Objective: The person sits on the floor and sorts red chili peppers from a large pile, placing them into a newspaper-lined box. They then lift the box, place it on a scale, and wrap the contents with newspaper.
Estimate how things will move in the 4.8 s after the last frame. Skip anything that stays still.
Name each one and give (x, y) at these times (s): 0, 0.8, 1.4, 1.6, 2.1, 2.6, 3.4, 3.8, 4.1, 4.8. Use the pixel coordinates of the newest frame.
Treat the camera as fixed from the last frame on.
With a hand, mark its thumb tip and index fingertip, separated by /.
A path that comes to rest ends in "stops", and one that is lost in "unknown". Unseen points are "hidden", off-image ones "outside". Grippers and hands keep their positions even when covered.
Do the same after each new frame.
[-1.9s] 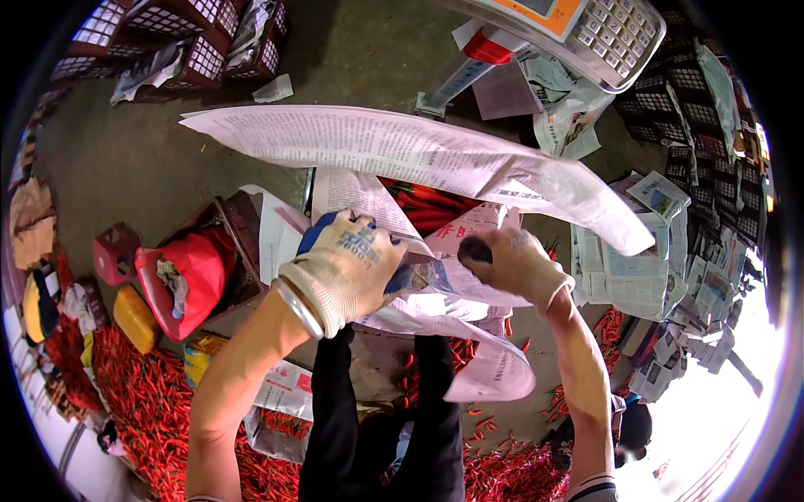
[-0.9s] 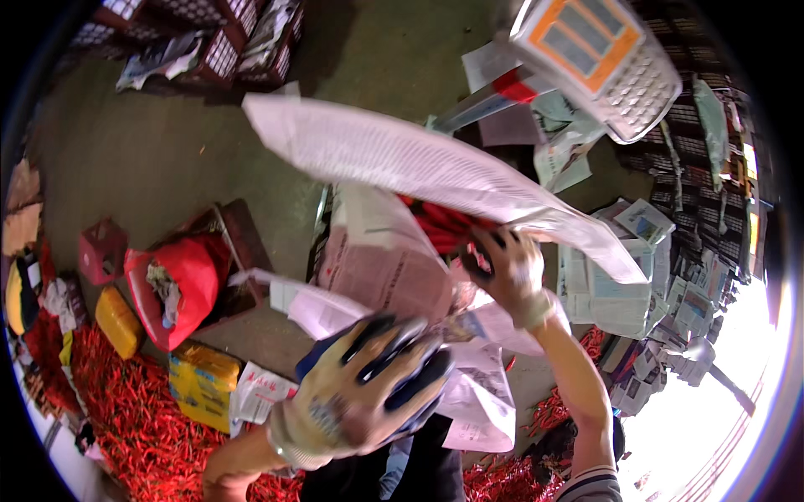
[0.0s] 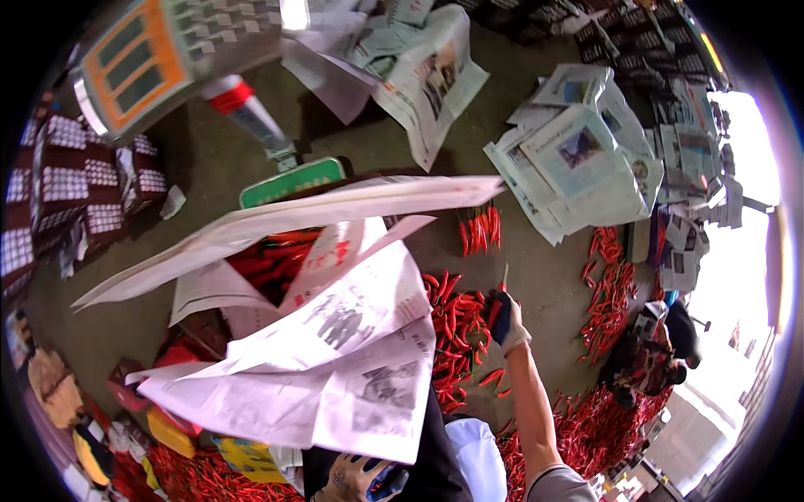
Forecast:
newspaper sheet with dense text: (283, 220) (283, 220) (283, 220) (283, 220) (283, 220) (283, 220) (283, 220) (227, 261) (281, 302) (291, 295)
newspaper sheet with photos: (314, 370) (314, 370) (314, 370) (308, 372) (275, 316) (322, 402) (348, 430) stops
newspaper sheet with black headline: (214, 295) (214, 295) (214, 295) (214, 295) (214, 295) (214, 295) (236, 296) (234, 305) hidden hidden
newspaper sheet with red masthead: (337, 257) (337, 257) (337, 257) (337, 257) (337, 257) (337, 257) (307, 282) (327, 284) hidden hidden
left hand: (404, 486)/(401, 460) (406, 400)/(398, 375) (350, 425)/(338, 401) (338, 404)/(327, 380) (239, 385)/(214, 361) (214, 372)/(211, 349) (308, 315)/(305, 278) (306, 309)/(300, 272) (296, 341)/(293, 300) (318, 290)/(326, 259)
right hand: (498, 288)/(491, 290) (481, 258)/(485, 256) (449, 310)/(453, 289) (447, 283)/(450, 259) (482, 278)/(475, 269) (418, 324)/(412, 323) (340, 279)/(328, 254) (418, 286)/(392, 245) (413, 356)/(392, 340) (416, 342)/(404, 326)

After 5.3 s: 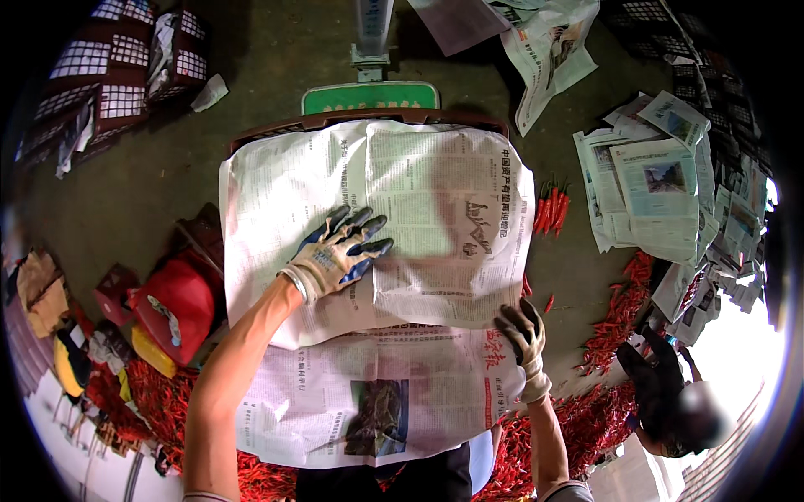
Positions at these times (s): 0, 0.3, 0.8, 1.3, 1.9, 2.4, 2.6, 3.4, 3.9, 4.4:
newspaper sheet with dense text: (379, 228) (376, 217) (278, 147) (278, 147) hidden hidden hidden hidden hidden hidden
newspaper sheet with photos: (377, 395) (391, 387) (358, 241) (374, 236) (356, 194) (362, 187) (371, 186) (373, 207) (375, 208) (374, 201)
left hand: (364, 266)/(386, 244) (328, 286)/(350, 265) (224, 353)/(214, 309) (212, 304)/(204, 290) (202, 276)/(190, 256) (239, 193)/(215, 174) (245, 192)/(250, 159) (280, 201)/(265, 171) (284, 195)/(273, 170) (291, 191)/(278, 173)
right hand: (503, 336)/(502, 319) (531, 295)/(529, 281) (513, 219)/(511, 220) (547, 285)/(582, 257) (534, 224)/(540, 208) (501, 162)/(520, 136) (489, 163)/(487, 140) (451, 152)/(473, 141) (461, 157)/(485, 140) (287, 184)/(273, 161)

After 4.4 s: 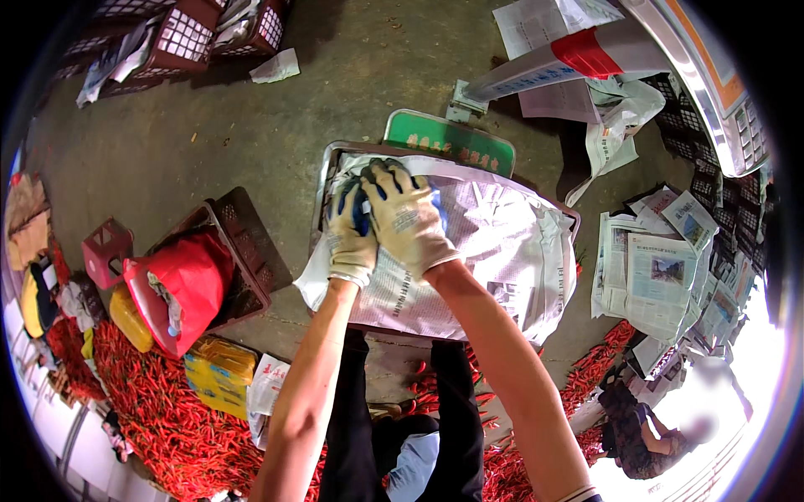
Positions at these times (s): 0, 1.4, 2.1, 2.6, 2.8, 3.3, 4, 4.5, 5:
brown plastic crate of chilies: (440, 248) (440, 248) (440, 248) (440, 248) (440, 248) (440, 248) (430, 246) (452, 364) outside
newspaper sheet with photos: (446, 248) (457, 251) (468, 256) (455, 254) (447, 255) (451, 252) (435, 247) (462, 370) outside
left hand: (375, 217)/(365, 193) (393, 220)/(377, 171) (395, 206)/(377, 169) (392, 200)/(378, 169) (397, 205)/(375, 170) (382, 210)/(359, 173) (306, 211)/(288, 190) (287, 358)/(248, 323) outside
right hand: (378, 211)/(368, 181) (536, 231)/(546, 210) (546, 291)/(576, 280) (504, 312)/(519, 308) (499, 306)/(521, 301) (512, 314)/(540, 305) (521, 269)/(540, 269) (564, 377)/(571, 365) outside/(602, 500)

